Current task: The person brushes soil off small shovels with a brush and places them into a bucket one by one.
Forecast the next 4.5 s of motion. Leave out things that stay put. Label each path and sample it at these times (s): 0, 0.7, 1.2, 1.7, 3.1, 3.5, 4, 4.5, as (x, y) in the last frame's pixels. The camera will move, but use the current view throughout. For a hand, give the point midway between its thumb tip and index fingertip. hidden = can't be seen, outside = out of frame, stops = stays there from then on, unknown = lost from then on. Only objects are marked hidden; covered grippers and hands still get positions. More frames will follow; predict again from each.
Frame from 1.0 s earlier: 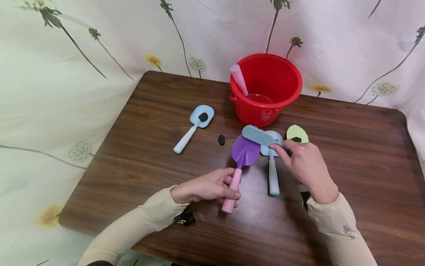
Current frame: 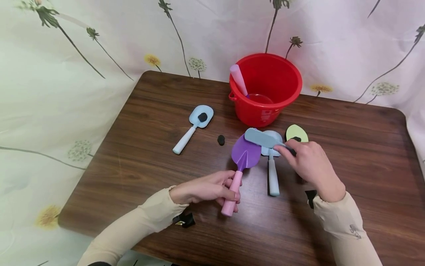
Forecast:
blue-gray brush: (268, 141) (252, 159) (261, 147) (261, 147) (267, 147) (272, 139) (256, 156) (274, 135)
right hand: (272, 152) (257, 170) (265, 159) (263, 160) (270, 157) (273, 153) (260, 166) (276, 149)

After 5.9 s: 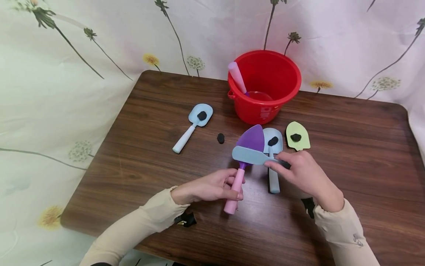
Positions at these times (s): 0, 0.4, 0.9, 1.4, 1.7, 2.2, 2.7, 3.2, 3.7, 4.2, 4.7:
blue-gray brush: (256, 157) (267, 142) (261, 158) (268, 147) (272, 138) (258, 156) (274, 138) (258, 159) (275, 137) (256, 162) (265, 145)
right hand: (261, 165) (271, 155) (267, 168) (270, 158) (272, 153) (261, 166) (275, 152) (262, 169) (275, 152) (264, 173) (270, 157)

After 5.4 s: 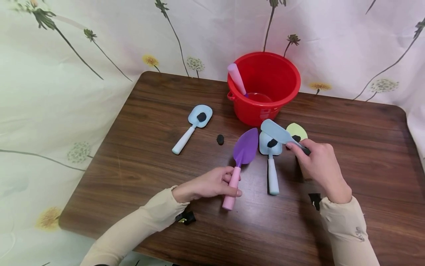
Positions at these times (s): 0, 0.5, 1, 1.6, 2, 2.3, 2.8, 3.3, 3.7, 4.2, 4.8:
purple shovel with pink handle: (239, 166) (233, 160) (236, 159) (238, 164) (241, 170) (242, 166) (244, 166) (242, 166) (247, 169) (246, 172) (243, 169)
blue-gray brush: (283, 136) (283, 137) (270, 146) (259, 158) (271, 140) (279, 130) (254, 157) (276, 132) (250, 159) (274, 140) (266, 162)
left hand: (231, 188) (225, 176) (230, 173) (231, 183) (232, 190) (231, 186) (235, 183) (233, 186) (239, 188) (236, 190) (234, 186)
right hand: (284, 152) (284, 153) (271, 160) (263, 168) (271, 154) (278, 148) (259, 167) (276, 152) (257, 170) (276, 155) (271, 172)

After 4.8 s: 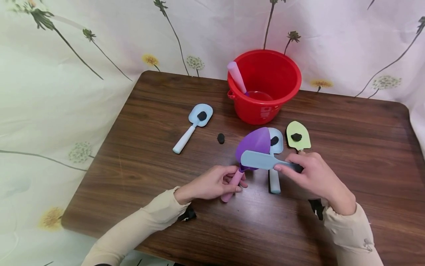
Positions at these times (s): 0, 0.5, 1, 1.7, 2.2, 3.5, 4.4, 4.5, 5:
blue-gray brush: (266, 161) (278, 140) (253, 165) (277, 137) (260, 163) (263, 151) (269, 160) (274, 153) (264, 148)
right hand: (272, 171) (280, 153) (262, 174) (280, 156) (265, 172) (267, 162) (272, 168) (275, 163) (267, 162)

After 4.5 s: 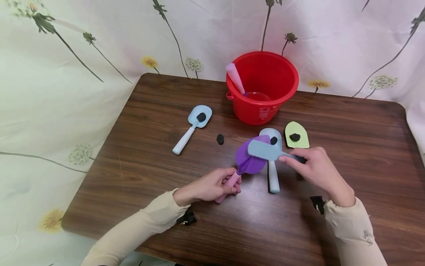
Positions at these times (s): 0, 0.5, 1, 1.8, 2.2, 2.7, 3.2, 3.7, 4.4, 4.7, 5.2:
purple shovel with pink handle: (242, 168) (243, 169) (243, 169) (241, 174) (236, 177) (236, 160) (240, 122) (250, 100) (253, 93) (254, 94) (248, 92)
blue-gray brush: (273, 152) (263, 148) (269, 141) (265, 166) (280, 150) (303, 144) (311, 146) (313, 147) (310, 147) (308, 147) (307, 148)
left hand: (230, 188) (233, 188) (234, 189) (230, 191) (223, 192) (223, 176) (227, 134) (231, 112) (231, 100) (234, 94) (208, 100)
right hand: (274, 162) (266, 162) (274, 158) (271, 172) (282, 161) (306, 157) (314, 159) (315, 160) (314, 160) stops

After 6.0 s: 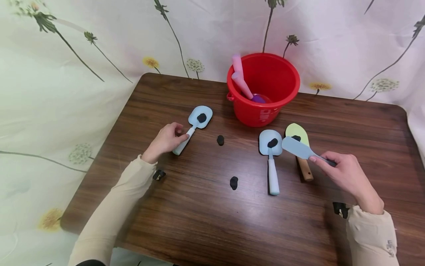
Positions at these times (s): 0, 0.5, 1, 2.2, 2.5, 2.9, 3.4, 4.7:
blue-gray brush: (304, 150) (305, 151) (305, 153) (301, 153) (292, 152) (273, 152) (255, 156) (253, 153)
light blue shovel with white handle: (193, 129) (194, 128) (194, 129) (209, 139) (216, 146) (230, 154) (237, 161) (239, 164)
left hand: (177, 131) (178, 137) (181, 138) (199, 155) (209, 166) (223, 175) (227, 183) (229, 187)
right hand: (308, 164) (308, 165) (309, 167) (305, 165) (295, 163) (275, 164) (262, 166) (257, 163)

